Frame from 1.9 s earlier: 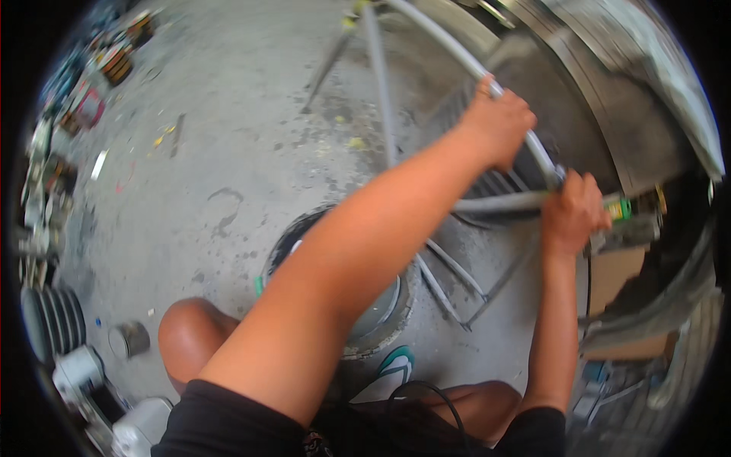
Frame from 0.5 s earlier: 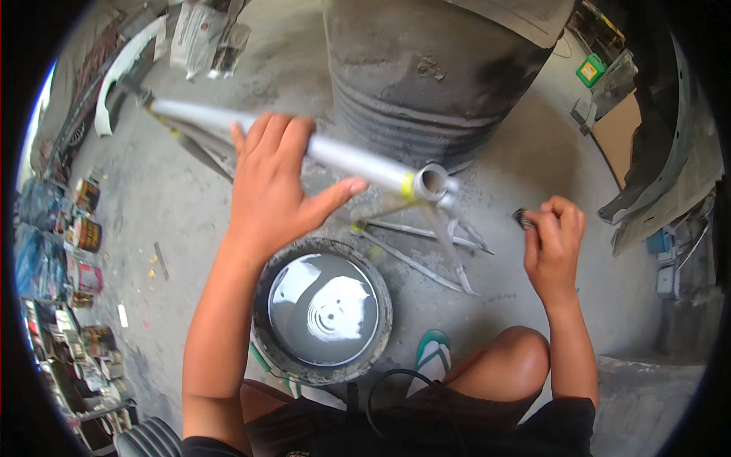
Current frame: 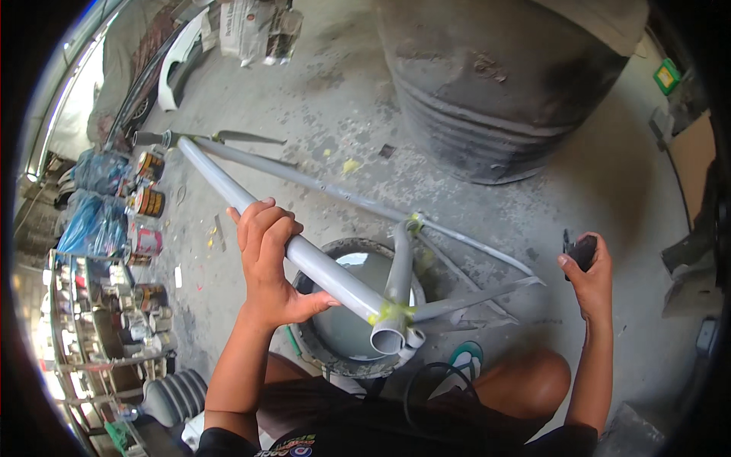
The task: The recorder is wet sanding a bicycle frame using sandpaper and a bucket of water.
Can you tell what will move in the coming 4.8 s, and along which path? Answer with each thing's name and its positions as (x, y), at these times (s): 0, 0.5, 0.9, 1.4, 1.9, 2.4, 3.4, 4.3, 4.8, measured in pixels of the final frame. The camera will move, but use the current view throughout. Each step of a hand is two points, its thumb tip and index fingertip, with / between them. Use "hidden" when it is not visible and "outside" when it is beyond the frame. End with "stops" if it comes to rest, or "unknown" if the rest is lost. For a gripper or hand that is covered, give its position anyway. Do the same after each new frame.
grey bicycle frame: (343, 251) (338, 270) (332, 276) (323, 274) (340, 269) (346, 196) (397, 188) (397, 159) (339, 260)
dark folded sandpaper: (579, 252) (398, 312) (374, 322) (343, 333) (485, 299) (476, 209) hidden (507, 196) (460, 287)
left hand: (349, 296)/(295, 228) (338, 306)/(283, 238) (332, 315)/(280, 250) (332, 316)/(278, 245) (317, 293)/(272, 229) (347, 209)/(300, 142) (400, 130)/(357, 87) (411, 144)/(366, 94) (339, 304)/(281, 229)
right hand: (565, 254)/(577, 246) (430, 341)/(409, 319) (423, 348)/(386, 328) (400, 351)/(359, 330) (458, 305)/(478, 258) (468, 226)/(470, 231) (511, 163)/(512, 171) (487, 185)/(494, 185) (451, 291)/(451, 278)

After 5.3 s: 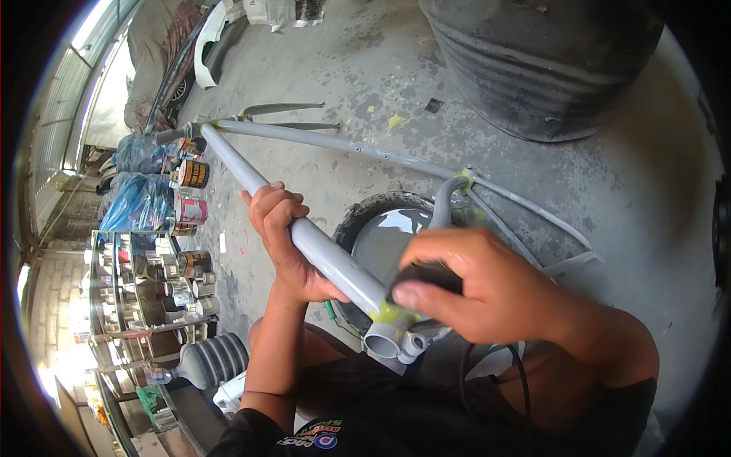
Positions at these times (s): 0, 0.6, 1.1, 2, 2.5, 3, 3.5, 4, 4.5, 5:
dark folded sandpaper: (428, 280) (404, 305) (431, 296) (414, 322) (424, 303) (443, 277) (413, 283) (406, 307) (422, 262) (436, 275)
left hand: (354, 295)/(298, 208) (344, 286)/(295, 217) (324, 246)/(297, 222) (343, 278)/(296, 219) (349, 289)/(299, 218) (347, 282)/(297, 216) (349, 288)/(294, 213) (358, 298)/(299, 212) (358, 284)/(300, 213) (356, 292)/(297, 212)
right hand: (407, 291)/(409, 279) (430, 295)/(417, 290) (431, 298)/(422, 289) (422, 324)/(412, 299) (427, 302)/(423, 290) (432, 288)/(427, 275) (411, 300)/(400, 288) (409, 303)/(396, 289) (409, 286)/(395, 273) (433, 292)/(427, 273)

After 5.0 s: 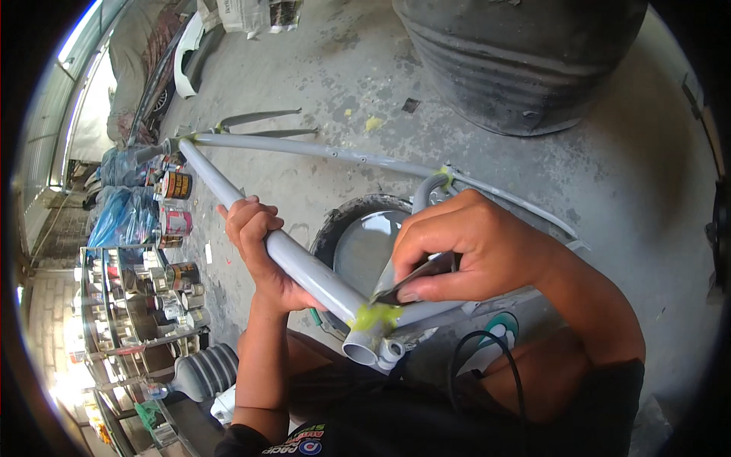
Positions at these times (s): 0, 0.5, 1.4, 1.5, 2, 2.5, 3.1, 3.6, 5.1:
grey bicycle frame: (326, 251) (335, 242) (334, 244) (338, 240) (340, 240) (327, 242) (330, 238) (327, 241) (330, 253)
dark folded sandpaper: (417, 278) (412, 287) (403, 303) (407, 299) (408, 292) (368, 305) (386, 297) (364, 320) (428, 276)
left hand: (340, 298)/(277, 220) (338, 295)/(277, 216) (344, 304)/(281, 219) (344, 304)/(281, 219) (346, 301)/(282, 216) (340, 293)/(276, 209) (339, 290)/(276, 206) (339, 288)/(279, 207) (316, 258)/(274, 224)
right hand: (415, 295)/(408, 277) (433, 297)/(421, 292) (431, 307)/(425, 297) (433, 306)/(418, 296) (428, 302)/(426, 296) (402, 304)/(415, 295) (401, 298)/(408, 280) (391, 308)/(396, 296) (446, 275)/(423, 263)

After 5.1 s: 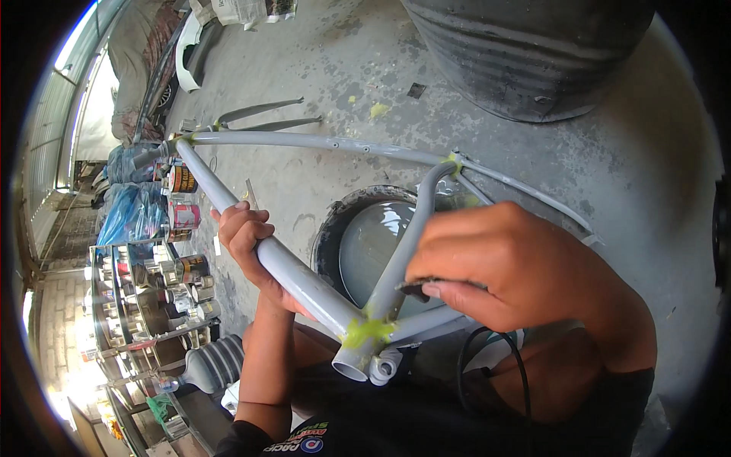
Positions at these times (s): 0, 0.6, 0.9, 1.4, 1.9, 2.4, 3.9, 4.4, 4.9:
grey bicycle frame: (326, 257) (315, 174) (298, 128) (273, 177) (259, 170) (234, 185) (280, 138) (338, 86) (362, 88)
dark folded sandpaper: (425, 288) (560, 213) (589, 216) (536, 140) (558, 181) (537, 247) (585, 94) (551, 28) (547, 12)
left hand: (310, 263)/(267, 228) (381, 211)/(300, 129) (431, 87)/(352, 33) (262, 93)/(239, 81) (255, 79)/(227, 76) (238, 82)/(199, 87) (271, 112)/(272, 87) (258, 174)/(261, 139) (305, 277)/(314, 251)
right hand: (445, 287)/(419, 275) (570, 195)/(545, 179) (590, 204)/(587, 177) (537, 130)/(541, 109) (556, 155)/(570, 145) (541, 236)/(556, 212) (582, 62)/(589, 52) (548, 25)/(551, 8) (542, 7)/outside

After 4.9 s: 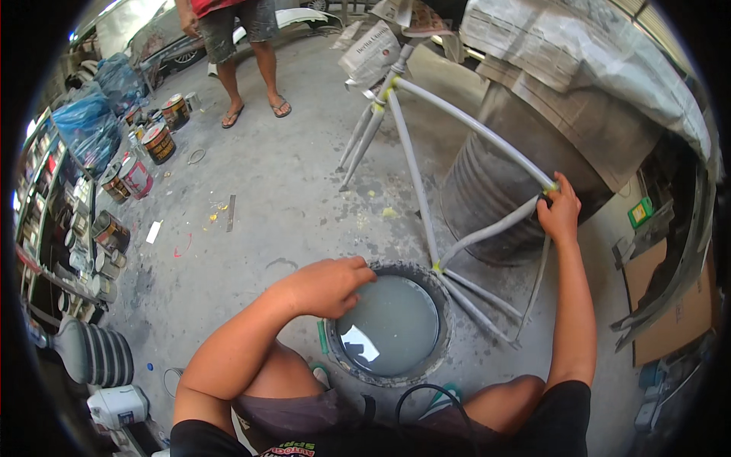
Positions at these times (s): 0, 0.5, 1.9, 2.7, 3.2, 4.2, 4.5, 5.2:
grey bicycle frame: (457, 200) (461, 205) (472, 208) stops
dark folded sandpaper: (543, 205) (539, 206) hidden (433, 279) hidden hidden hidden (495, 238)
left hand: (353, 301)/(371, 283) (343, 298)/(357, 282) (385, 313)/(387, 308) (370, 301)/(373, 294) stops
right hand: (543, 202)/(548, 196) (540, 203)/(544, 197) (406, 335)/(406, 336) (452, 286)/(431, 275) (469, 248)/(476, 231) (456, 250)/(456, 237) (441, 270)/(438, 257) (489, 237)/(498, 226)

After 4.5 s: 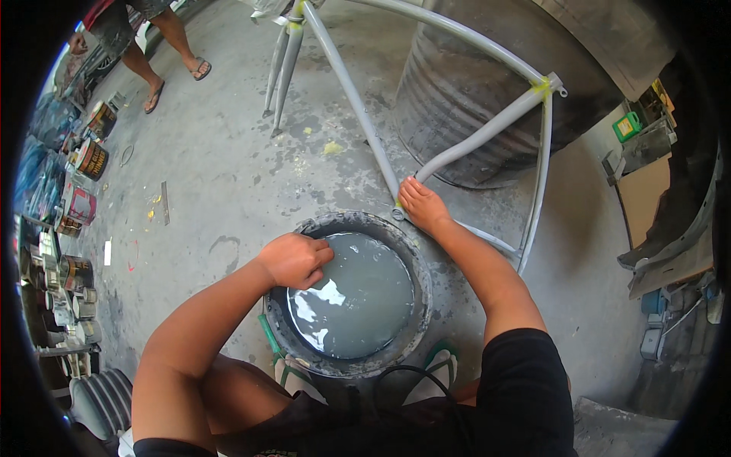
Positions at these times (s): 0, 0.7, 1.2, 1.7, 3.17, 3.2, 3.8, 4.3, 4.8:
dark folded sandpaper: hidden (470, 158) (418, 201) (416, 208) (434, 219) (435, 219) (410, 211) stops
right hand: (408, 204)/(401, 189) (461, 158)/(471, 143) (423, 174)/(419, 168) (418, 193)/(413, 188) (436, 221)/(438, 207) (436, 220)/(436, 207) (408, 213)/(409, 208) (412, 216)/(406, 209) (411, 216)/(409, 214)

